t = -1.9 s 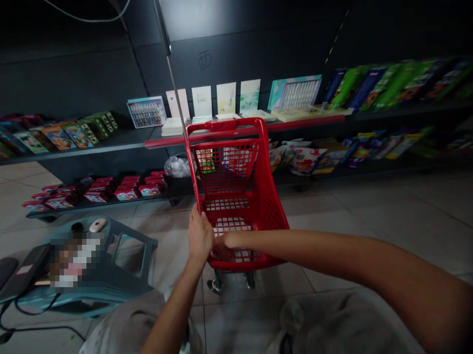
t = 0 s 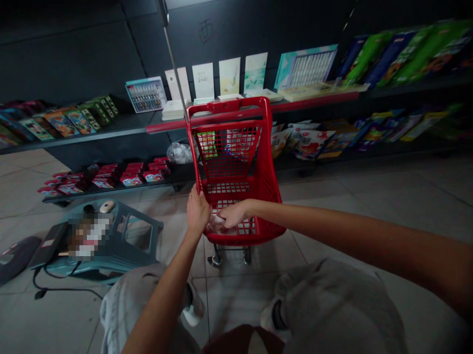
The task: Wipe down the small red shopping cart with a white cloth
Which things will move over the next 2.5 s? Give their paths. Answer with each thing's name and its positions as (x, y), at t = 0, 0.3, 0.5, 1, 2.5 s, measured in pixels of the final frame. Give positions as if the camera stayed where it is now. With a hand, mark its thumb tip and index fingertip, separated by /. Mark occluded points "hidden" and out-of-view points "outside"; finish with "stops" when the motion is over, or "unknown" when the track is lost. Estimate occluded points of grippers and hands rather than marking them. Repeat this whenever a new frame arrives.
small red shopping cart: (232, 175) (231, 176) (231, 175) (233, 181) (254, 167)
white cloth: hidden (247, 228) (253, 203) hidden (252, 205)
left hand: (201, 192)/(202, 183) (199, 193)/(200, 183) (199, 193)/(201, 185) (192, 192)/(193, 184) (235, 207)/(228, 220)

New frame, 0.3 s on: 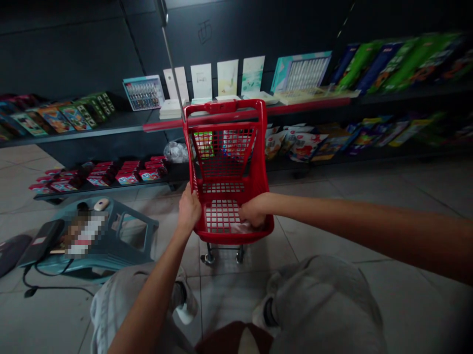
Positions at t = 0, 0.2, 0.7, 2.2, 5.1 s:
small red shopping cart: (226, 175) (226, 175) (228, 180) (248, 167) (246, 167)
white cloth: (241, 226) (247, 202) hidden (246, 204) (257, 197)
left hand: (194, 191)/(196, 182) (194, 192)/(197, 183) (188, 190)/(189, 183) (230, 205)/(222, 218) (223, 197)/(215, 209)
right hand: (253, 225)/(247, 224) (239, 189)/(241, 190) unknown

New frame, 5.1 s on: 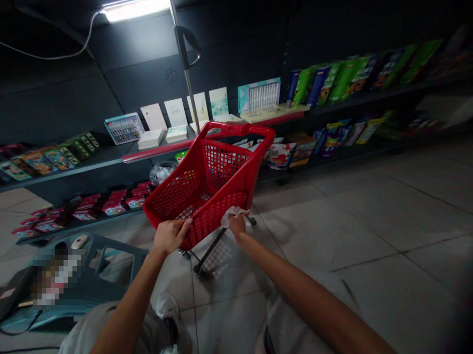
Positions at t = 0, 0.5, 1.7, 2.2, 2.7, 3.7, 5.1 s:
white cloth: (233, 214) hidden (208, 196) (211, 196) (228, 178) (183, 230) (229, 220)
left hand: (190, 222)/(187, 233) (191, 223)/(187, 234) (182, 227)/(178, 231) (180, 227)/(173, 231) (180, 226)/(175, 228) (173, 214)/(174, 230) (190, 206)/(185, 212)

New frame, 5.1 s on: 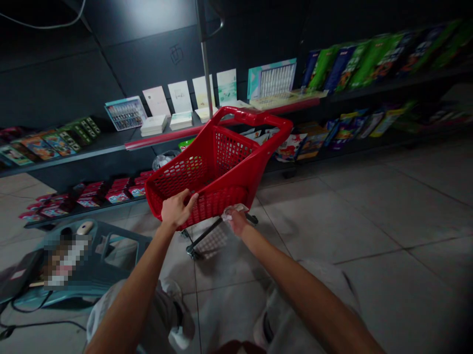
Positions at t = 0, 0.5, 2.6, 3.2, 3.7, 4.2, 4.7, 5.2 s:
small red shopping cart: (214, 177) (213, 179) (197, 168) (191, 177) (179, 182) (177, 187) (174, 191) (178, 194)
white cloth: (234, 211) (284, 171) (228, 135) (293, 119) (243, 152) (164, 216) (263, 145) (265, 79)
left hand: (196, 196)/(190, 202) (183, 191)/(181, 200) (191, 198)/(189, 207) (169, 207)/(174, 216) (156, 216)/(168, 200) unknown
right hand: (226, 206)/(231, 208) (277, 178)/(280, 172) (234, 168)/(231, 161) (291, 130)/(305, 106) (236, 166)/(228, 154) (165, 236)/(140, 218) (266, 153)/(268, 144) (300, 48)/(270, 49)

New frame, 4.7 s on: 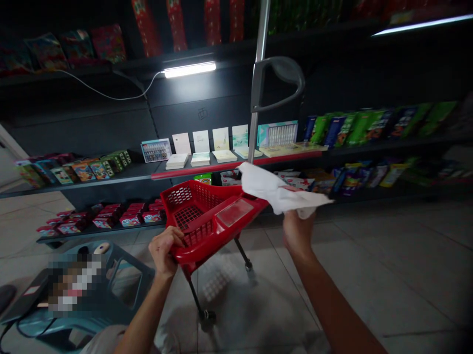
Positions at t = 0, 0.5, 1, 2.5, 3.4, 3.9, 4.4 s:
small red shopping cart: (207, 221) (207, 223) (208, 222) (207, 221) (215, 215) (215, 216) (216, 205)
white cloth: (279, 192) (280, 151) (247, 165) (212, 241) (265, 207) (241, 216) (214, 226)
left hand: (171, 237)/(183, 251) (143, 227)/(152, 245) (163, 244)/(180, 231) (146, 250)/(158, 249) (196, 225)/(207, 214) (202, 222)/(211, 212) (213, 222)/(215, 209)
right hand: (282, 199)/(284, 191) (303, 140)/(283, 135) (258, 148)/(258, 143) (218, 233)/(210, 224) (271, 210)/(268, 201) unknown

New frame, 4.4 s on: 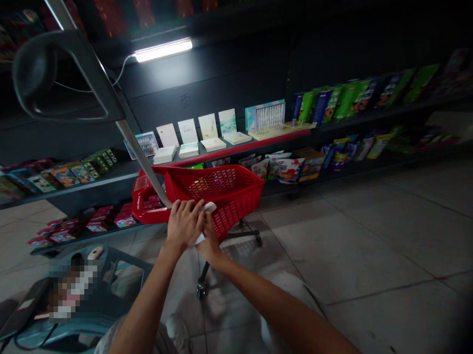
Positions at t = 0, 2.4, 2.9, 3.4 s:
white cloth: (205, 218) hidden hidden (239, 206)

